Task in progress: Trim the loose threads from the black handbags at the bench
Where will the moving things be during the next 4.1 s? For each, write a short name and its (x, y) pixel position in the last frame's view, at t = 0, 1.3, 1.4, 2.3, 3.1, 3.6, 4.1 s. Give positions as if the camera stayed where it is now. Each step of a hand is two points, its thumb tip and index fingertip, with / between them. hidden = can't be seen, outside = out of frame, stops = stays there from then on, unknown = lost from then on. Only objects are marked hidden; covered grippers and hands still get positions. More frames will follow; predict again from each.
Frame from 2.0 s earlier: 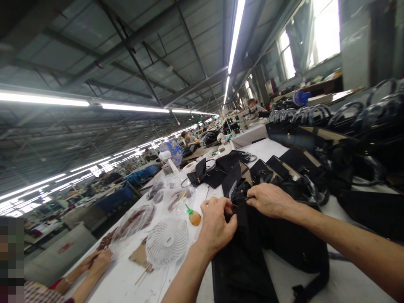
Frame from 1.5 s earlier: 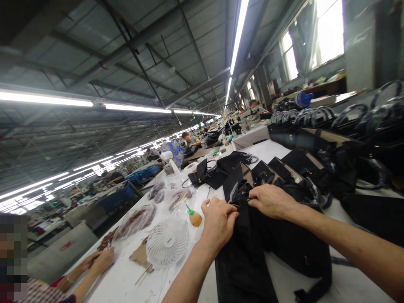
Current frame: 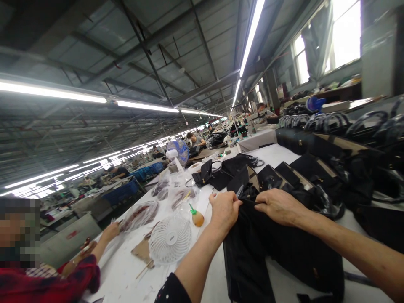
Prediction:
black handbag with straps: (273, 240) (263, 237) (264, 237) (273, 248) (285, 257) (269, 260) (268, 257)
left hand: (241, 201)/(237, 205) (234, 200)/(232, 203) (234, 199)/(232, 202) (235, 216)/(234, 211) (246, 214)/(251, 207) (231, 291)/(235, 285) (253, 259)/(248, 251)
right hand: (257, 206)/(264, 212) (241, 200)/(238, 200) (240, 199)/(239, 200) (249, 204)/(246, 206) (256, 206)/(258, 208) (249, 210)/(251, 211) (254, 210)/(256, 210)

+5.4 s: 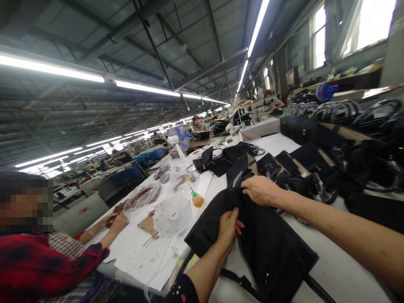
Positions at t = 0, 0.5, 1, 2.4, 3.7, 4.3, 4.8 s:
black handbag with straps: (254, 229) (254, 230) (255, 227) (246, 222) (245, 223) (249, 221) (238, 215)
left hand: (237, 207)/(240, 217) (247, 222)/(248, 227) (219, 194)/(223, 190) (221, 196)/(225, 191) (223, 196)/(225, 189) (219, 202)/(221, 192) (206, 195)/(212, 194)
right hand: (245, 192)/(247, 194) (245, 191)/(247, 193) (242, 192)/(243, 195) (235, 190)/(233, 189) (231, 190)/(229, 191) (236, 186)/(235, 188) (234, 188)/(233, 190)

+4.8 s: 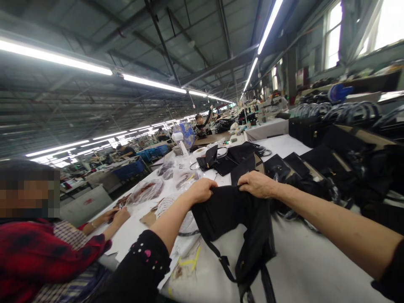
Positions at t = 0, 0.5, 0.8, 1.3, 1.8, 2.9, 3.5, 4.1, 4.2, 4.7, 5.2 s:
black handbag with straps: (245, 217) (247, 214) (247, 214) (247, 218) (246, 221) (250, 223) (258, 225) stops
left hand: (212, 194)/(218, 193) (234, 187)/(233, 183) (232, 186)/(236, 183) (240, 189)/(242, 189) (238, 189)/(239, 191) (236, 200)/(238, 190) (235, 192)/(236, 194) (235, 192)/(234, 193) (234, 192)/(234, 194) (234, 193)/(233, 195) (225, 197)/(228, 180)
right hand: (242, 189)/(240, 190) (250, 186)/(247, 189) (250, 185)/(246, 188) (249, 187)/(246, 189) (246, 189)/(243, 192) (247, 188)/(243, 188) (251, 187)/(246, 186) (262, 192)/(257, 185) (257, 190)/(254, 185) (246, 187)/(244, 185) (249, 193)/(241, 185)

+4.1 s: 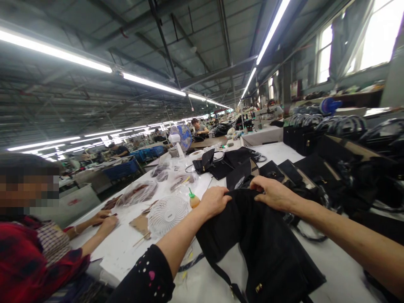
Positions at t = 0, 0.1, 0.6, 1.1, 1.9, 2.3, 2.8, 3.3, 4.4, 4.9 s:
left hand: (230, 197)/(230, 199) (230, 197)/(229, 199) (230, 198)/(229, 200) (221, 202)/(224, 184) (211, 208)/(213, 208) (211, 206)/(213, 209) (211, 206)/(212, 208) (213, 206)/(213, 207) (219, 205)/(216, 205) (222, 204)/(221, 205)
right hand: (257, 198)/(253, 191) (253, 196)/(249, 191) (241, 193)/(240, 191) (244, 199)/(236, 191) (245, 198)/(242, 196) (245, 198)/(242, 196) (245, 197)/(242, 196) (245, 199)/(244, 199) (244, 198)/(243, 198) (243, 195)/(243, 195)

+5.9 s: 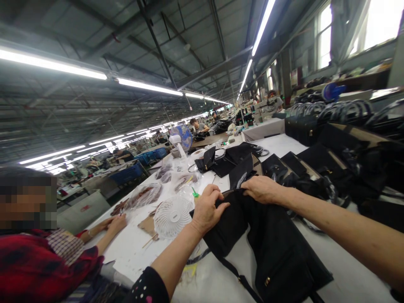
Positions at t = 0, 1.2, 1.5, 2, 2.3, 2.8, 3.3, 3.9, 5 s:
left hand: (228, 204)/(223, 200) (227, 196)/(227, 202) (226, 195)/(225, 200) (226, 194)/(223, 199) (225, 193)/(222, 199) (225, 192)/(222, 198) (227, 197)/(221, 199) (217, 198)/(215, 202) (221, 204)/(215, 197)
right hand: (245, 193)/(247, 194) (245, 192)/(247, 193) (245, 192)/(247, 194) (241, 189)/(243, 192) (238, 188)/(235, 188) (238, 188)/(237, 190) (233, 189)/(234, 190) (237, 189)/(239, 190) (234, 191)/(234, 191)

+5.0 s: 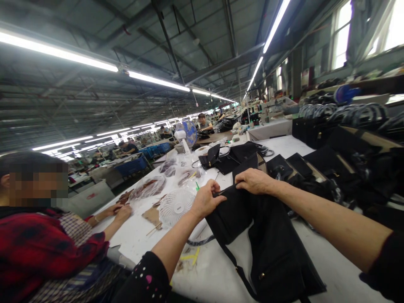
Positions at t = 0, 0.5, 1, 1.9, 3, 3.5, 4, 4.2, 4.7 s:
black handbag with straps: (263, 225) (263, 226) (264, 227) (265, 228) (267, 229) (268, 231) (270, 233) (269, 232) (266, 228)
left hand: (225, 198)/(220, 191) (221, 197)/(222, 188) (223, 201)/(224, 188) (225, 185)/(224, 194) (209, 183)/(213, 187) (216, 199)/(214, 195) (217, 201)/(217, 200) (220, 201)/(220, 195) (218, 194)/(220, 193)
right hand: (238, 187)/(238, 187) (239, 187)/(239, 187) (239, 187)/(240, 188) (240, 188)/(243, 190) (238, 188)/(239, 189) (240, 189)/(239, 189) (231, 197)/(233, 197) (230, 194)/(231, 196) (238, 189)/(233, 185)

